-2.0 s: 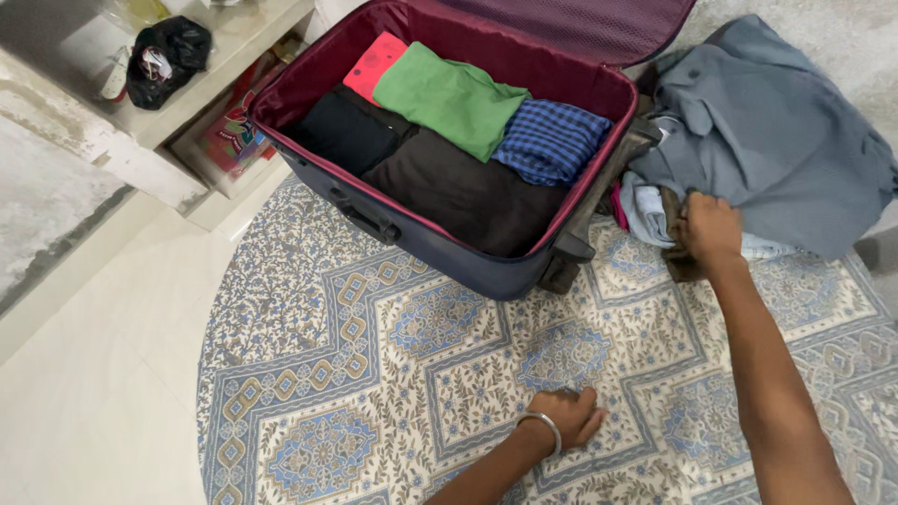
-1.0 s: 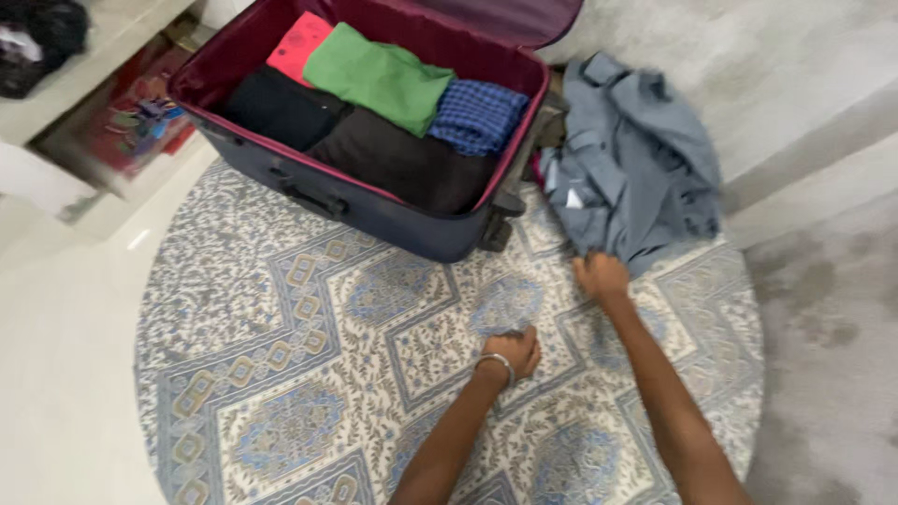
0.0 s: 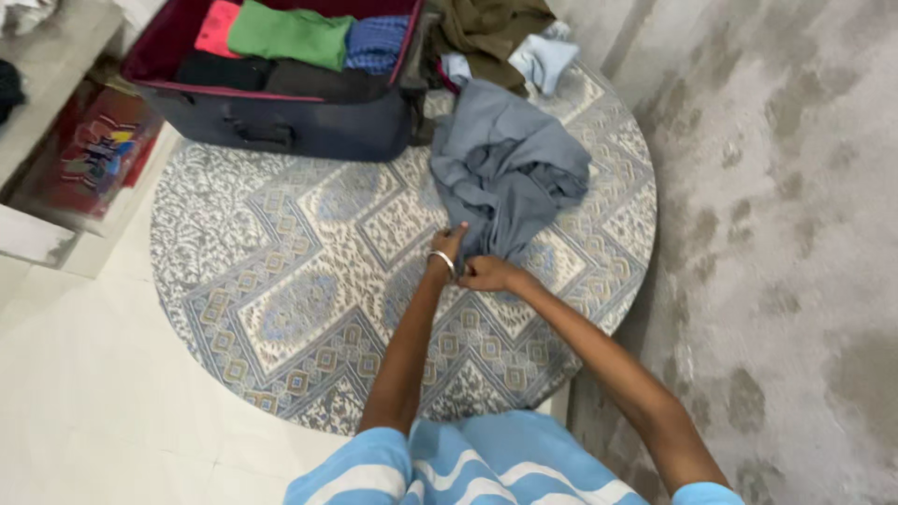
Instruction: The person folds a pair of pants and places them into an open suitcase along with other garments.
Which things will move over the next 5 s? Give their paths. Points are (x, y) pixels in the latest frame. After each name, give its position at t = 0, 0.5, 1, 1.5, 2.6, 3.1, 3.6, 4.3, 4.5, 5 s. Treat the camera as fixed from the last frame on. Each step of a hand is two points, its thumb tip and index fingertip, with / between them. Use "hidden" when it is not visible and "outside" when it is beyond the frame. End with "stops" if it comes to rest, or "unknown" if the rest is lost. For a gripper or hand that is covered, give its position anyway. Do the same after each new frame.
grey-blue pants: (505, 171) (495, 214) (493, 235) (502, 271) (540, 272) (578, 267) (578, 261) (558, 277) (506, 286) (480, 274)
left hand: (464, 224)/(458, 230) (441, 306)/(446, 291) (443, 308)/(440, 299) (456, 316)/(442, 310) (472, 287)/(456, 299) (585, 341)/(581, 322) (587, 374)/(580, 319) (469, 327)/(490, 295) (320, 251)/(300, 220) (370, 312)/(345, 303)
right hand: (460, 280)/(470, 278) (534, 280)/(540, 220) (514, 314)/(529, 293) (533, 266)/(543, 251) (517, 255)/(518, 259) (584, 279)/(572, 278) (557, 250)/(547, 247) (532, 255)/(527, 263) (496, 262)/(487, 277) (488, 234)/(497, 237)

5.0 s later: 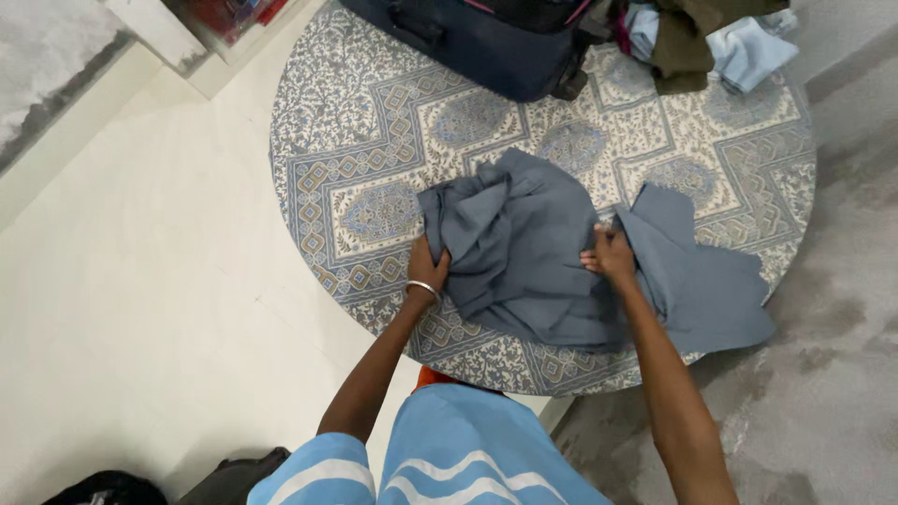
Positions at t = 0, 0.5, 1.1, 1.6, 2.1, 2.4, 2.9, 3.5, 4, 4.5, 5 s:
grey-blue pants: (568, 264) (556, 255) (563, 202) (574, 251) (533, 281) (513, 288) (530, 282) (532, 287) (535, 286) (535, 282) (524, 285)
left hand: (448, 251)/(428, 232) (448, 247)/(431, 230) (409, 134)/(401, 124) (449, 200)/(425, 177) (417, 211)/(442, 209) (403, 216)/(435, 215) (360, 225)/(391, 232) (411, 273)/(404, 265) (413, 270)/(402, 261) (412, 274)/(410, 272) (410, 271)/(408, 273)
right hand: (596, 228)/(600, 235) (562, 181)/(583, 179) (630, 130)/(641, 144) (605, 195)/(620, 209) (508, 199)/(521, 175) (506, 243)/(526, 192) (579, 202)/(612, 182) (528, 311)/(564, 273) (521, 299)/(551, 276) (530, 285)/(568, 272) (527, 288)/(556, 295)

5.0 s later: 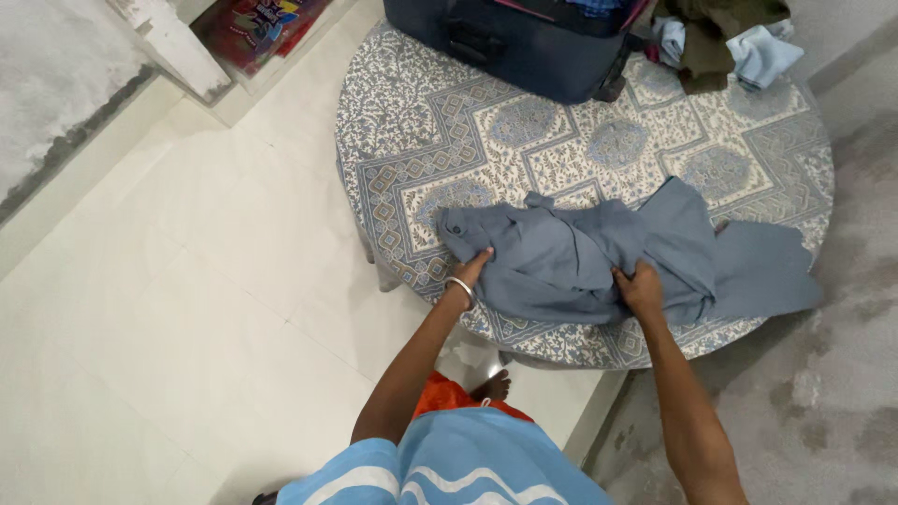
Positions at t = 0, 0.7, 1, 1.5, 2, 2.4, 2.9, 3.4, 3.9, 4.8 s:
grey-blue pants: (603, 261) (582, 275) (576, 270) (577, 272) (588, 281) (561, 293) (566, 220) (571, 238) stops
left hand: (492, 255)/(481, 262) (451, 244)/(435, 240) (437, 250)/(434, 247) (450, 199)/(445, 202) (438, 155)/(428, 182) (440, 215)/(436, 216) (470, 123)/(447, 116) (508, 171)/(465, 144) (507, 186)/(499, 155) (504, 188)/(499, 161)
right hand: (607, 263)/(633, 268) (569, 277)/(601, 282) (564, 268)/(609, 245) (562, 282)/(590, 293) (624, 256)/(622, 259) (585, 256)/(579, 246) (650, 179)/(637, 196) (612, 198)/(624, 214) (612, 210)/(623, 221) (614, 207)/(628, 218)

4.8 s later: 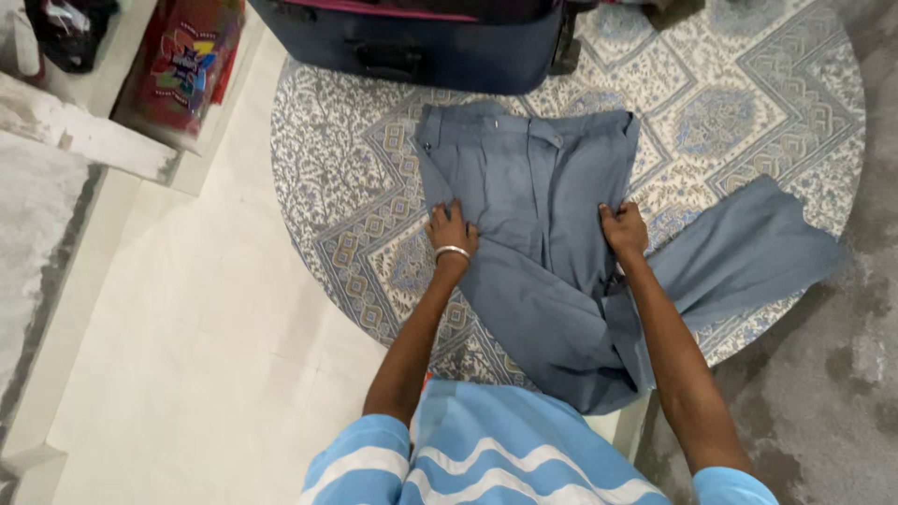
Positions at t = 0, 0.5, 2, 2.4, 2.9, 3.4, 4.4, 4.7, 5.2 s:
grey-blue pants: (561, 260) (570, 263) (527, 285) (509, 270) (525, 269) (538, 269) (533, 260) (526, 247) (540, 255)
left hand: (472, 226)/(455, 199) (446, 230)/(431, 190) (527, 450)/(534, 438) (468, 503)/(471, 486) (459, 474)/(449, 443) (441, 378)/(432, 378) (404, 275)/(399, 270) (413, 180)/(383, 170) (433, 180)/(415, 159)
right hand: (601, 204)/(621, 209) (626, 215)/(643, 221) (625, 370)/(631, 359) (546, 328)/(572, 296) (529, 305)/(544, 305) (500, 326)/(515, 317) (546, 206)/(557, 203) (605, 206)/(640, 178) (626, 184)/(647, 179)

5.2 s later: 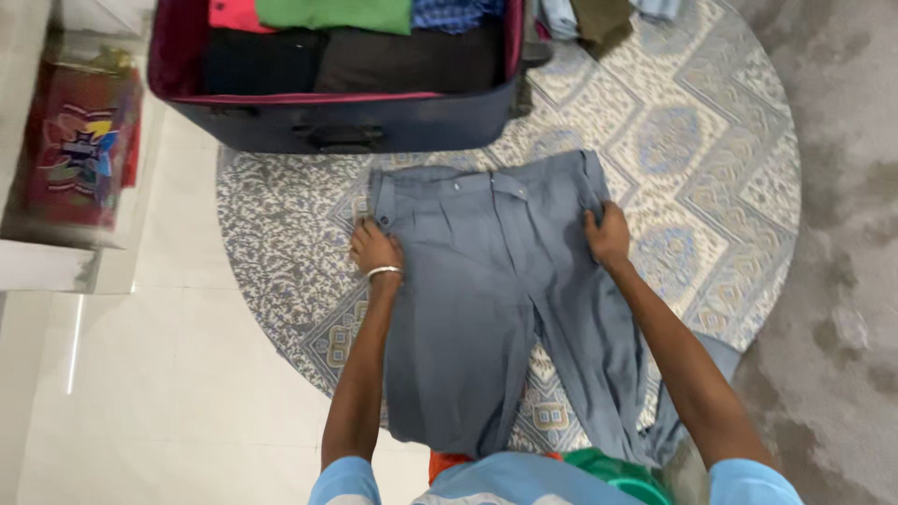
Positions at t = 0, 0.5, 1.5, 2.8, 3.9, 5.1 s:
grey-blue pants: (519, 295) (516, 295) (518, 356) (521, 334) (511, 294) (525, 299)
left hand: (393, 238)/(371, 219) (556, 352)/(560, 312) (579, 479)/(593, 473) (580, 469)/(561, 465) (385, 340)/(354, 329) (465, 325)/(443, 266)
right hand: (586, 209)/(604, 200) (599, 272)/(624, 260) (653, 481)/(651, 479) (703, 457)/(716, 442) (435, 258)/(444, 238) (429, 187)/(435, 165)

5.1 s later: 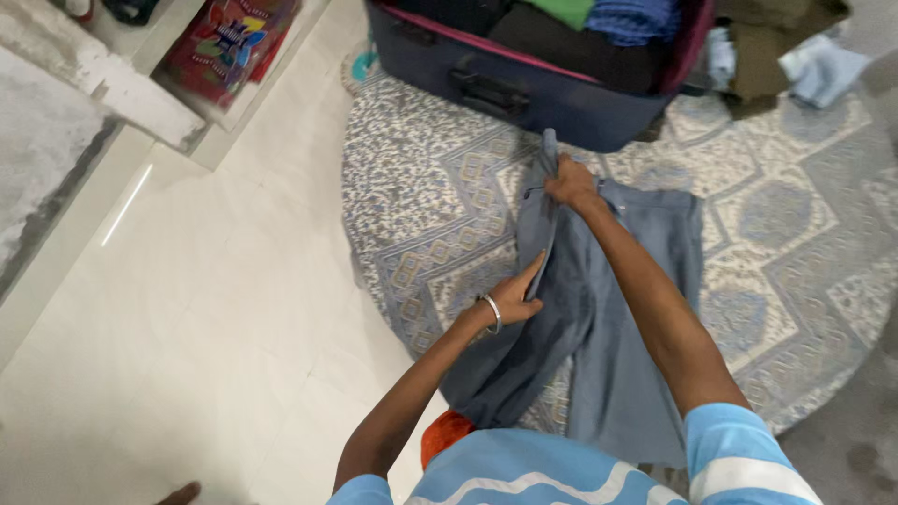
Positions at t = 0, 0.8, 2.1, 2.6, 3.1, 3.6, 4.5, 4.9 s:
grey-blue pants: (596, 309) (626, 321) (648, 337) (642, 371) (645, 342) (644, 331) (644, 324) (690, 284)
left hand: (538, 303)/(544, 244) (670, 356)/(684, 313) (534, 429)/(530, 416) outside (701, 472)/(681, 447) (631, 283)/(620, 275) (626, 200)/(602, 190) (705, 122)/(700, 96)
right hand: (548, 180)/(559, 164) (711, 258)/(706, 226) (621, 352)/(614, 342) (685, 387)/(681, 381) (705, 356)/(718, 343) (697, 297)/(716, 281) (704, 223)/(714, 221) (790, 161)/(800, 142)

